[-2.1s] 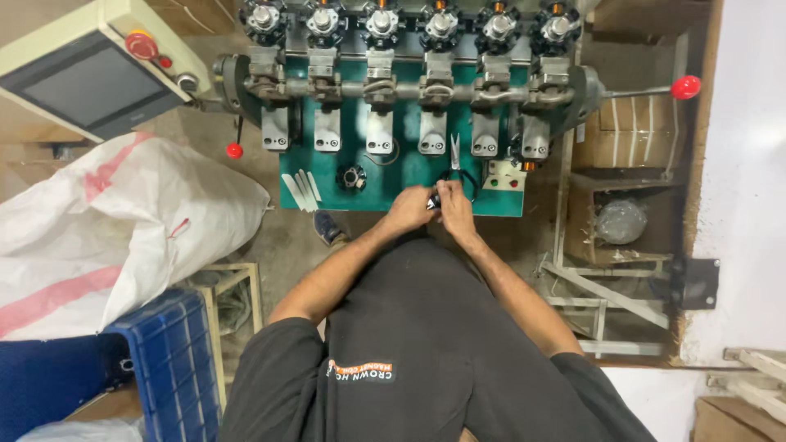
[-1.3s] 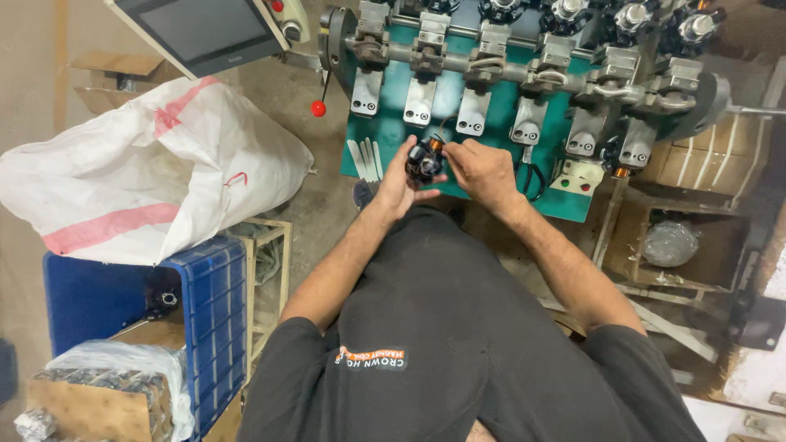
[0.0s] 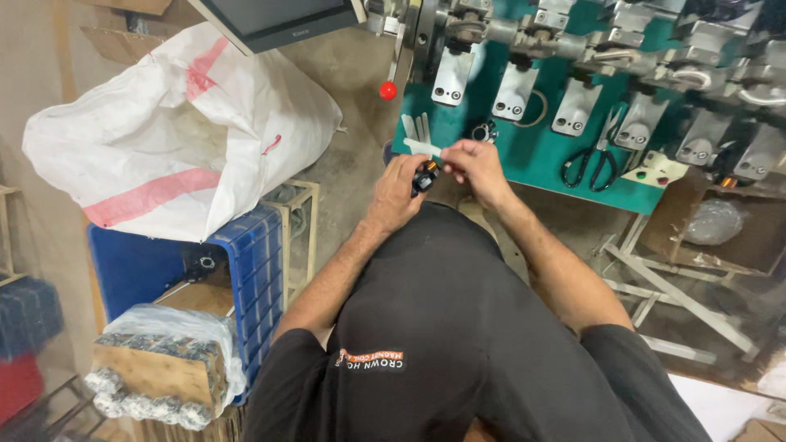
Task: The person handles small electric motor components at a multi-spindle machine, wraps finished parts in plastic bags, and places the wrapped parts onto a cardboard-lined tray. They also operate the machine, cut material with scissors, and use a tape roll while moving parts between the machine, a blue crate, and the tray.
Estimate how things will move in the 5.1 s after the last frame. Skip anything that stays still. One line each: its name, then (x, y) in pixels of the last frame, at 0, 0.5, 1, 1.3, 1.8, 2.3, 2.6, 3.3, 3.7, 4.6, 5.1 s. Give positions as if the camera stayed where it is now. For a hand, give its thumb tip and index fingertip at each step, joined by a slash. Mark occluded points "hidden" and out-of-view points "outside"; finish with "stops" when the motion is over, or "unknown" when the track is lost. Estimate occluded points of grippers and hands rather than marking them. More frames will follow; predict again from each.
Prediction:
black stator with copper coil: (424, 177) (487, 180) (479, 202) (478, 154) (482, 129) stops
black stator with copper coil: (727, 169) (727, 169) (727, 169) (727, 169) (727, 169) (727, 169) (736, 172) (532, 182) (498, 183) (478, 182) (465, 159)
white insulation strip: (422, 147) (496, 164) (494, 200) hidden hidden hidden hidden hidden hidden hidden hidden
left hand: (422, 189)/(424, 159) (475, 170)/(496, 158) (478, 202)/(509, 168) (472, 127)/(474, 127) (450, 137)/(451, 140) (674, 151)/(630, 176) (743, 105)/(718, 90) (535, 184)/(539, 158) (485, 153)/(498, 157) (464, 145)/(480, 154) (454, 137)/(461, 135)
right hand: (446, 152)/(447, 159) (512, 159)/(516, 163) (490, 204)/(499, 188) (485, 153)/(491, 145) (526, 170)/(521, 162) (753, 163)/(716, 161) outside/(743, 135) (540, 153)/(535, 168) (505, 160)/(500, 151) (490, 153)/(481, 142) (482, 139)/(480, 131)

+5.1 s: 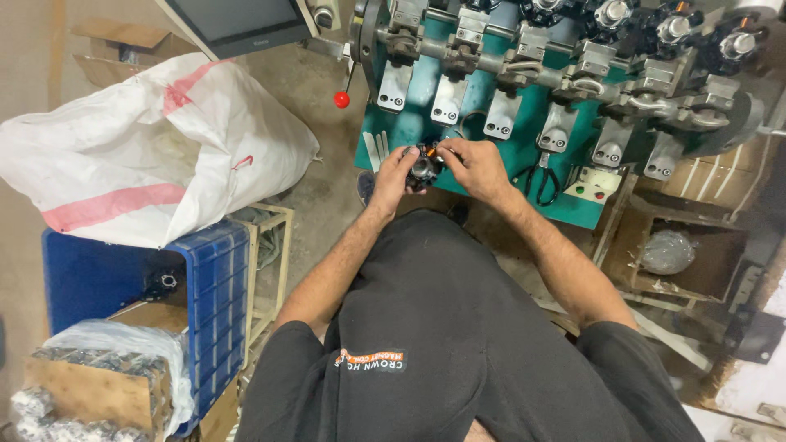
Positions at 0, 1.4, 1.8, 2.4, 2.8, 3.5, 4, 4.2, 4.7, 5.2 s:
black stator with copper coil: (446, 149) (446, 149) (446, 149) (446, 149) (477, 193) (528, 266) outside outside hidden hidden
black stator with copper coil: (424, 167) (374, 180) (414, 173) (419, 203) (446, 151) (538, 258) outside outside hidden hidden
black stator with metal hub: hidden hidden hidden hidden hidden (522, 272) outside outside hidden hidden
white insulation strip: (386, 145) (396, 175) (423, 158) (430, 199) hidden hidden hidden hidden hidden hidden
left hand: (417, 152)/(425, 152) (382, 187)/(374, 161) (411, 167)/(426, 153) (432, 200)/(440, 190) (453, 144)/(449, 122) (485, 217)/(485, 213) (503, 225)/(498, 225) (475, 227)/(470, 228) (427, 216)/(421, 218) (286, 308)/(289, 304)
right hand: (440, 151)/(439, 146) (403, 178)/(411, 184) (442, 162)/(442, 166) (428, 203)/(435, 196) (448, 148)/(454, 143) (547, 249)/(536, 246) outside outside (507, 206)/(505, 204) (326, 246)/(330, 248)

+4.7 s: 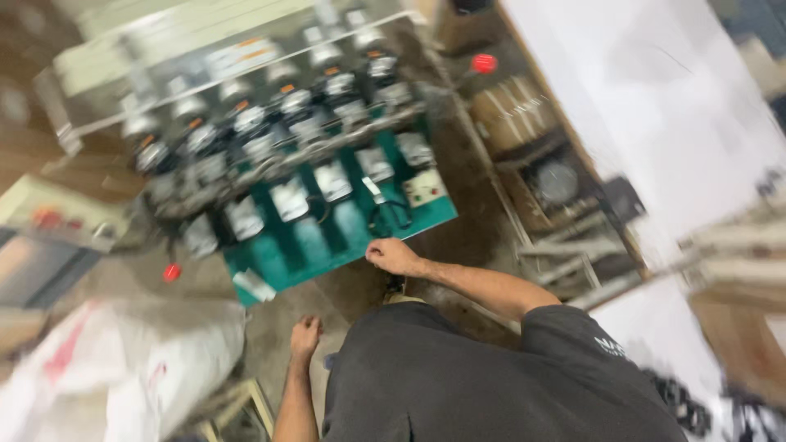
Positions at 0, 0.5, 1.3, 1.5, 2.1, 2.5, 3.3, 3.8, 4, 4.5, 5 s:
left hand: (323, 306)/(323, 311) outside outside outside outside outside outside outside outside outside outside
right hand: (366, 253)/(367, 252) (255, 399)/(262, 397) outside outside outside outside outside outside outside outside outside

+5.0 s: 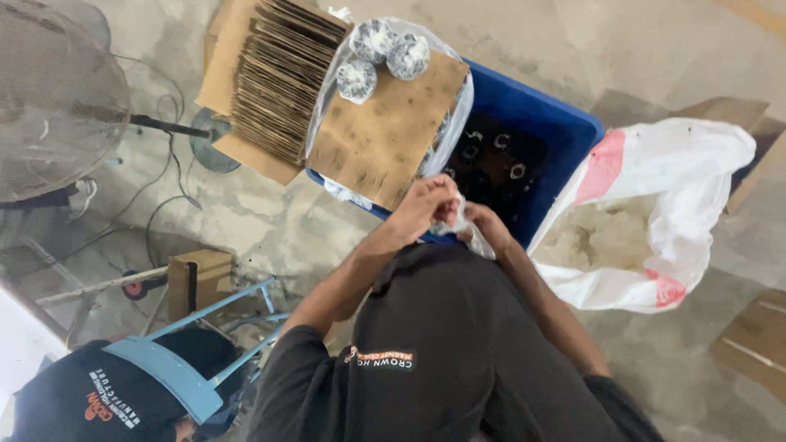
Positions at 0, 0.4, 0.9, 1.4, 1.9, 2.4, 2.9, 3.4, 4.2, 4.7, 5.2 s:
plastic-wrapped motor part: (447, 215) (466, 188) hidden hidden hidden hidden hidden hidden hidden hidden hidden
plastic-wrapped motor part: (356, 80) (356, 80) (356, 80) (362, 83) (426, 148) hidden hidden hidden hidden hidden hidden
plastic-wrapped motor part: (408, 56) (408, 56) (408, 56) (408, 56) (408, 56) (408, 56) (408, 61) (467, 133) hidden hidden hidden
plastic-wrapped motor part: (372, 41) (372, 41) (372, 41) (372, 41) (372, 41) (372, 41) (372, 41) (372, 41) (372, 41) (379, 46) (441, 116)
bunch of clear plastic bags: (479, 242) (495, 231) (494, 209) (498, 236) (452, 210) (479, 234) (493, 232) (467, 192) (484, 245) (490, 196) (474, 194)
left hand: (452, 192)/(451, 196) (436, 184)/(435, 190) (356, 82)/(350, 85) (355, 55)/(355, 65) (403, 143)/(401, 150) (412, 79)/(405, 81) (416, 38)/(407, 47) (428, 119)/(431, 126) (387, 83)/(384, 88) (391, 29)/(380, 37) (415, 94)/(418, 105)
right hand: (466, 212)/(454, 211) (491, 185)/(487, 191) (505, 183)/(503, 197) (503, 210)/(506, 190) (450, 170)/(437, 170) (476, 214)/(476, 214) (502, 207)/(501, 218) (475, 157)/(465, 143) (476, 222)/(482, 227) (509, 219)/(517, 225) (481, 168)/(479, 172)

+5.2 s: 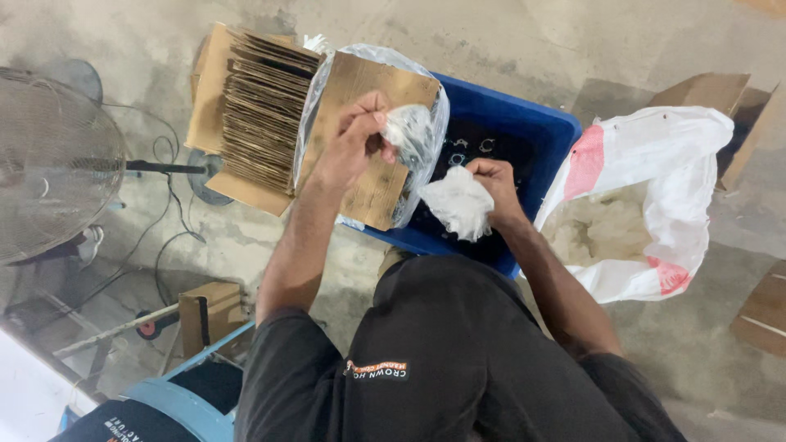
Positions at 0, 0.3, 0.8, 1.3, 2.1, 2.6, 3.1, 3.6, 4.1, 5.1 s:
plastic-wrapped motor part: (410, 133) (446, 187) (460, 230) (462, 235) hidden hidden hidden hidden hidden hidden
brown cardboard sheet: (366, 138) (366, 138) (366, 138) (366, 138) (366, 138) (368, 138) (262, 118) (257, 118) (265, 116) (265, 116)
bunch of clear plastic bags: (458, 203) (453, 225) (456, 251) (480, 255) (482, 199) hidden hidden hidden hidden hidden
plastic-wrapped motor part: hidden hidden hidden hidden hidden hidden (406, 132) (406, 132) (406, 132) (444, 187)
left hand: (383, 115)/(386, 124) (437, 179)/(434, 186) (466, 216)/(459, 225) (447, 213)/(443, 221) (485, 207)/(474, 179) (345, 223)/(358, 163) (272, 152)/(245, 125) (247, 165)/(215, 156) (406, 139)/(400, 138) (441, 187)/(442, 188)
right hand: (462, 176)/(460, 181) (458, 189)/(458, 179) (455, 207)/(452, 207) (465, 216)/(460, 223) (480, 219)/(491, 190) (652, 244)/(664, 242) (595, 188)/(594, 182) (617, 203)/(616, 200) (573, 171)/(572, 168) (446, 183)/(440, 184)

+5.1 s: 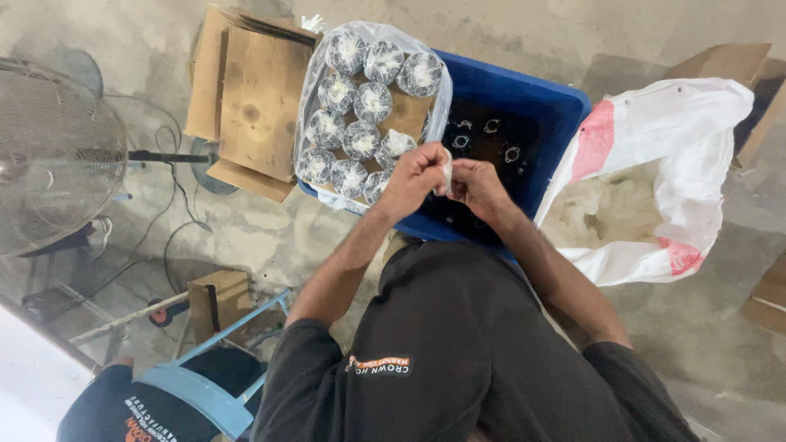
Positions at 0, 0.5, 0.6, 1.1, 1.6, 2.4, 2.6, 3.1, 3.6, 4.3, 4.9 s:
plastic-wrapped motor part: (372, 102) (372, 102) (375, 100) (386, 109) (438, 174) (431, 189) (444, 196) (442, 193) hidden hidden hidden
plastic-wrapped motor part: (395, 149) (395, 149) (395, 149) (395, 149) (395, 149) (395, 149) (395, 149) (395, 149) (395, 149) (396, 154) (449, 164)
bunch of clear plastic bags: hidden (479, 221) (484, 216) (479, 214) (457, 226) (468, 237) (478, 236) (476, 225) (471, 219) (489, 228) (481, 213)
left hand: (443, 173)/(444, 174) (376, 105)/(371, 106) (377, 97)/(372, 97) (367, 102)/(364, 108) (429, 171)/(429, 173) (427, 185)/(428, 191) (429, 193)/(430, 198) (444, 219)/(443, 220) (427, 208)/(423, 207) (391, 143)/(382, 148) (419, 179)/(419, 185)
right hand: (449, 169)/(443, 170) (480, 198)/(478, 198) (476, 190)/(476, 186) (466, 171)/(459, 161) (452, 180)/(448, 166) (447, 207)/(444, 207) (465, 203)/(464, 207) (453, 183)/(441, 184) (460, 194)/(465, 185) (458, 193)/(458, 186) (477, 171)/(461, 166)

